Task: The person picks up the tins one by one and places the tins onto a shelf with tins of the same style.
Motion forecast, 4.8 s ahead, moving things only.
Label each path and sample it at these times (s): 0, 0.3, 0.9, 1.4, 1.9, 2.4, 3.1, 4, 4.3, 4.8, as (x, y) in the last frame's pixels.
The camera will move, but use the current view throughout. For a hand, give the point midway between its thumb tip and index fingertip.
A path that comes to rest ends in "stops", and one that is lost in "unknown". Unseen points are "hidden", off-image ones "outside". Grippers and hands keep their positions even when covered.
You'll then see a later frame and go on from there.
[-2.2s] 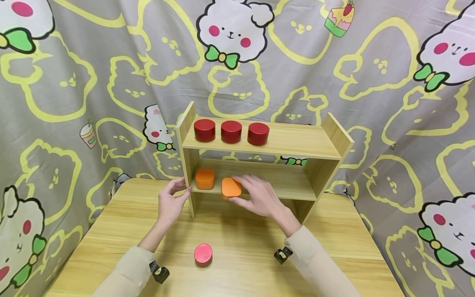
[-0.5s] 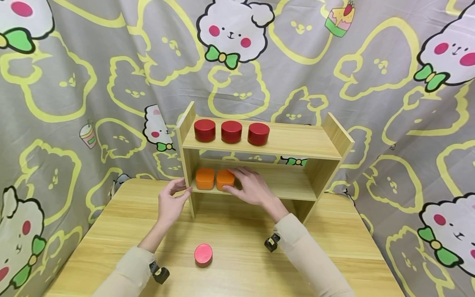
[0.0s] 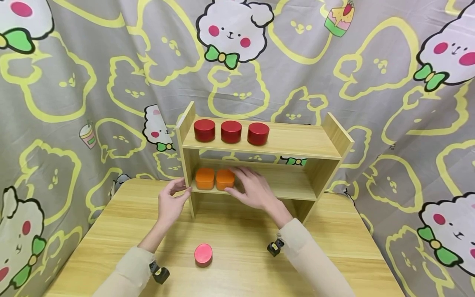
red round tin: (203, 255) (203, 255) (203, 255) (203, 255) (203, 255) (203, 255) (203, 255) (203, 255) (205, 256) (215, 254)
right hand: (227, 179) (230, 183) (232, 198) (226, 218) (217, 235) (212, 245) (204, 252) (201, 257) (203, 258) (213, 257)

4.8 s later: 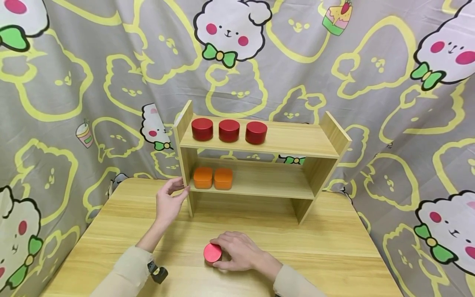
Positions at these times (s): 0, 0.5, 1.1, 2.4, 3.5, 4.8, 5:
red round tin: (213, 253) (224, 247) (237, 231) (258, 200) (277, 163) (284, 139) (284, 137)
right hand: (211, 256) (223, 250) (237, 233) (257, 201) (279, 163) (286, 137) (286, 135)

